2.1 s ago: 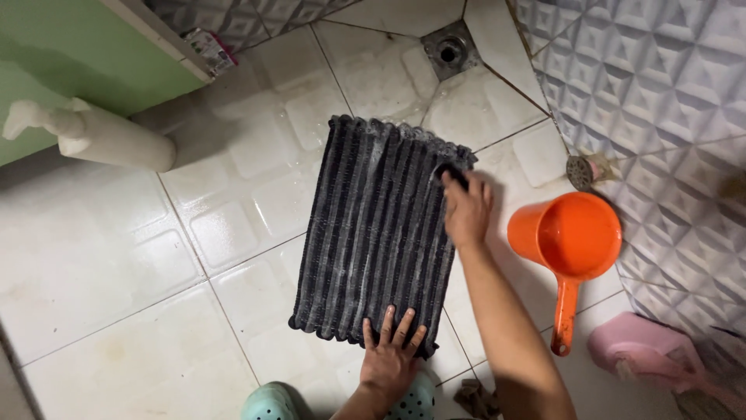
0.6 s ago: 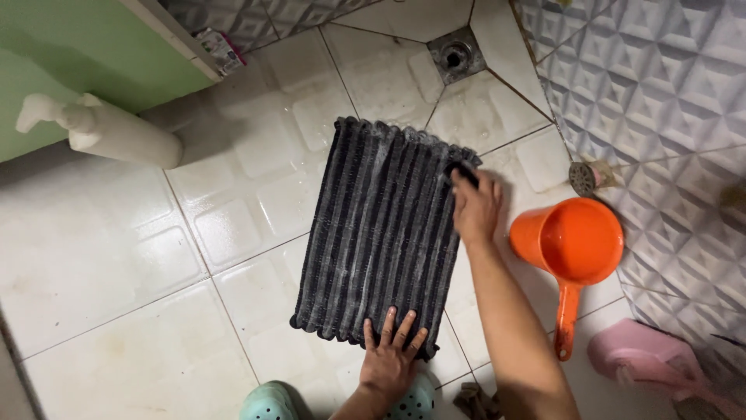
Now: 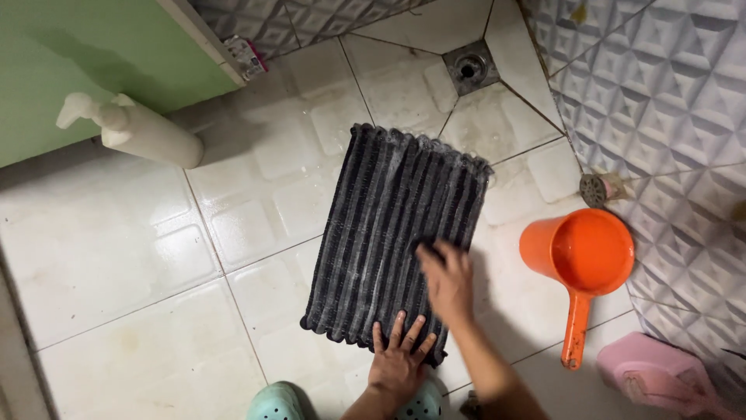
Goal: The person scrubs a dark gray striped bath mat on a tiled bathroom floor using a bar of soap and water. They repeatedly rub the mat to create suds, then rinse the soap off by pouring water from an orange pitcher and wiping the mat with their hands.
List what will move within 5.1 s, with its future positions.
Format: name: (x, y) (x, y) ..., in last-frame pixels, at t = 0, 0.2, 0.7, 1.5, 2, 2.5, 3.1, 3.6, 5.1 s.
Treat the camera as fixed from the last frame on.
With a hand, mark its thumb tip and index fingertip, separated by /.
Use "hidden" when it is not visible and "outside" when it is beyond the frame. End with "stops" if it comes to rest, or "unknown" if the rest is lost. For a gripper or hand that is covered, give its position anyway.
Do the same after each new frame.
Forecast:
small black scrub brush: (432, 254) (417, 274) (446, 158) (388, 274) (418, 152) (388, 206) (384, 181) (379, 167) (330, 240)
left hand: (429, 371)/(433, 335) (429, 373)/(431, 337) (424, 371)/(430, 336) (390, 364)/(385, 329) (387, 363)/(385, 328) (378, 355)/(370, 318) (369, 351)/(363, 318) (365, 348)/(358, 313) (358, 345)/(351, 309)
right hand: (428, 265)/(421, 249) (414, 290)/(403, 275) (444, 173)/(437, 158) (394, 291)/(377, 274) (419, 168)/(410, 151) (390, 222)/(381, 207) (392, 200)/(373, 181) (381, 183)/(371, 165) (338, 245)/(347, 232)

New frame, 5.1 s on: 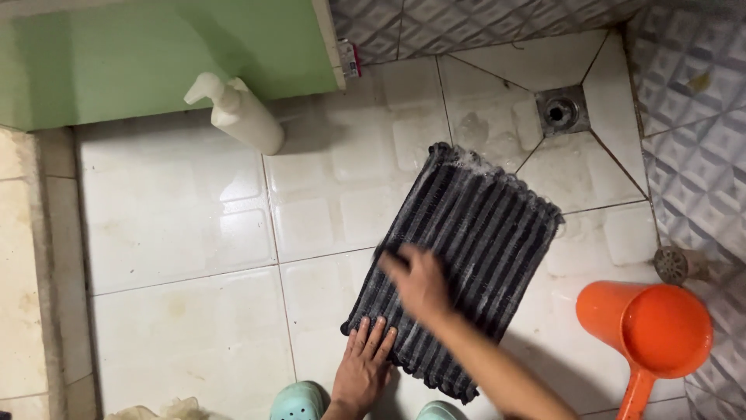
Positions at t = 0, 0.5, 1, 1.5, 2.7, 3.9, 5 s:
dark gray striped bath mat: (451, 271) (454, 270) (452, 273) (450, 272) (472, 288) (499, 385) (492, 251)
small black scrub brush: (395, 259) (410, 212) (443, 166) (536, 331) (565, 358) stops
left hand: (393, 367)/(392, 329) (392, 367)/(393, 329) (393, 366)/(393, 328) (388, 356)/(390, 326) (375, 334)/(370, 326) (428, 288)/(436, 277) (406, 277)/(389, 254)
right hand: (396, 264)/(406, 252) (409, 227)/(409, 209) (439, 183)/(436, 163) (521, 338)/(541, 322) (474, 380)/(483, 373) (657, 381)/(662, 372) (520, 324)/(540, 315)

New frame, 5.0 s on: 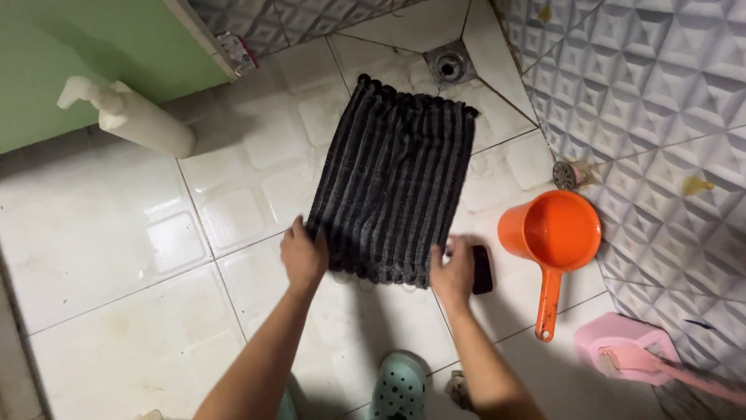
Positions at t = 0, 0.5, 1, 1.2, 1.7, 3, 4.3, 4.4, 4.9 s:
dark gray striped bath mat: (394, 187) (390, 188) (386, 214) (383, 225) stops
left hand: (323, 228)/(303, 211) (308, 251)/(304, 247) (298, 286)/(291, 284) (303, 301)/(289, 291) (374, 326)/(364, 286) stops
right hand: (433, 246)/(449, 234) (427, 263)/(438, 265) (429, 302)/(443, 300) (424, 305)/(438, 300) (445, 161)/(458, 151) (441, 203)/(450, 199) (375, 134)/(378, 126) (378, 127)/(383, 120) (355, 177)/(363, 150)

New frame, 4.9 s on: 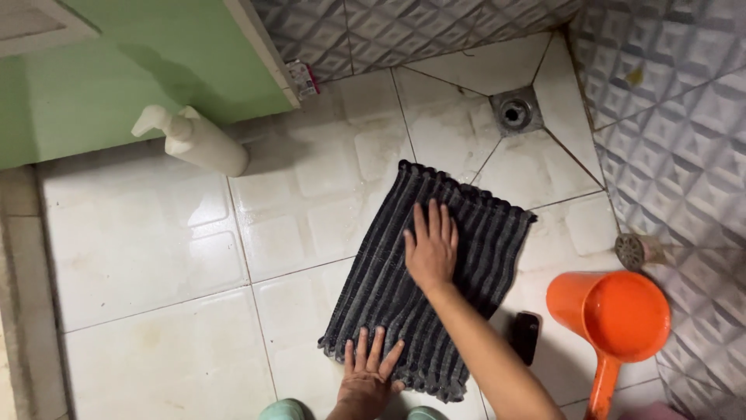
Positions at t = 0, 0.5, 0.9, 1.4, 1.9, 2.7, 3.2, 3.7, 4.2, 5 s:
small black scrub brush: (523, 337) (523, 337) (523, 337) (523, 337) (523, 337) (523, 337) (535, 334) (473, 332) (452, 320) (513, 196)
left hand: (402, 386)/(400, 341) (404, 386)/(401, 341) (417, 398)/(424, 359) (412, 402)/(420, 368) (409, 407)/(424, 375) (406, 406)/(427, 377) (415, 404)/(426, 374) (454, 413)/(455, 375) outside/(453, 384) outside/(454, 387)
right hand: (407, 229)/(420, 203) (426, 270)/(441, 242) (440, 350)/(459, 323) (438, 336)/(452, 308) (447, 304)/(459, 280) (522, 252)/(524, 229) (508, 341)/(532, 323) (473, 360)/(475, 329) (465, 345)/(442, 317) (513, 214)/(510, 188)

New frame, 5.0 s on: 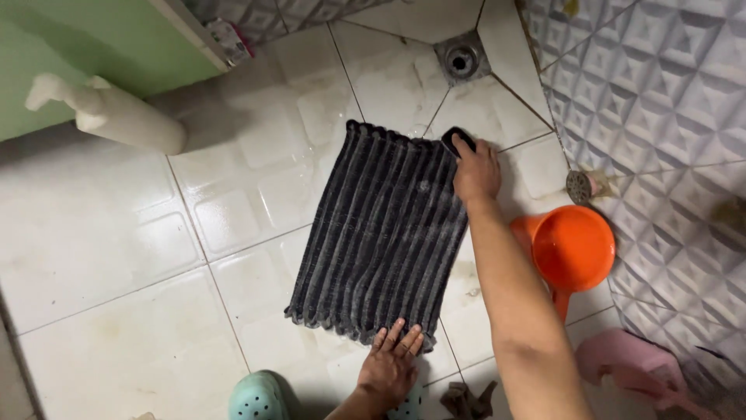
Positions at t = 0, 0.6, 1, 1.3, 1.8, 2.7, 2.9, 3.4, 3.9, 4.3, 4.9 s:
small black scrub brush: (459, 144) (416, 300) (453, 193) (469, 147) (393, 289) (421, 144) (422, 134) (348, 284) (373, 183) (389, 124) (316, 263)
left hand: (417, 370)/(420, 336) (415, 369)/(417, 335) (414, 370)/(416, 334) (417, 373)/(418, 335) (394, 347)/(387, 313) (384, 354)/(381, 318) (383, 354)/(379, 317) (359, 336)/(354, 302) (361, 342)/(357, 307) (360, 341)/(356, 307) (336, 323)/(330, 292)
right hand: (460, 161)/(455, 135) (424, 322)/(403, 295) (452, 214)/(439, 190) (466, 168)/(459, 143) (405, 304)/(383, 284) (421, 162)/(409, 141) (421, 151)/(414, 128) (364, 296)/(341, 279) (379, 201)/(359, 179) (391, 142)/(383, 120) (335, 280)/(308, 266)

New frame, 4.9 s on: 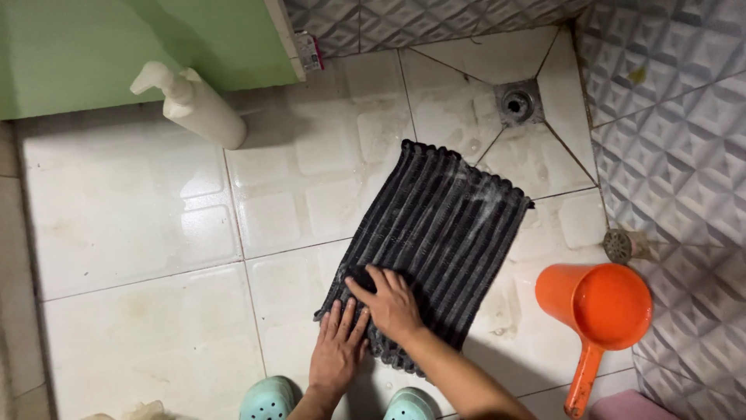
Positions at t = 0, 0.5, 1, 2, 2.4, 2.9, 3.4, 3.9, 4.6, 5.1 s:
small black scrub brush: (359, 279) (407, 176) (420, 162) (404, 298) (398, 300) (400, 288) (379, 272) (432, 178) (363, 275) (390, 203)
left hand: (366, 342)/(365, 310) (368, 342)/(367, 310) (368, 338)/(366, 306) (330, 332)/(344, 313) (349, 342)/(367, 313) (362, 351)/(375, 318) (362, 350)/(377, 331) (365, 348)/(385, 329) (364, 349)/(379, 329) (364, 351)/(386, 330)
right hand: (373, 299)/(350, 280) (414, 195)/(398, 172) (416, 181)/(413, 158) (404, 319)/(408, 299) (410, 318)/(401, 293) (393, 308)/(397, 281) (379, 298)/(369, 264) (426, 192)/(424, 171) (353, 286)/(359, 262) (397, 222)/(378, 197)

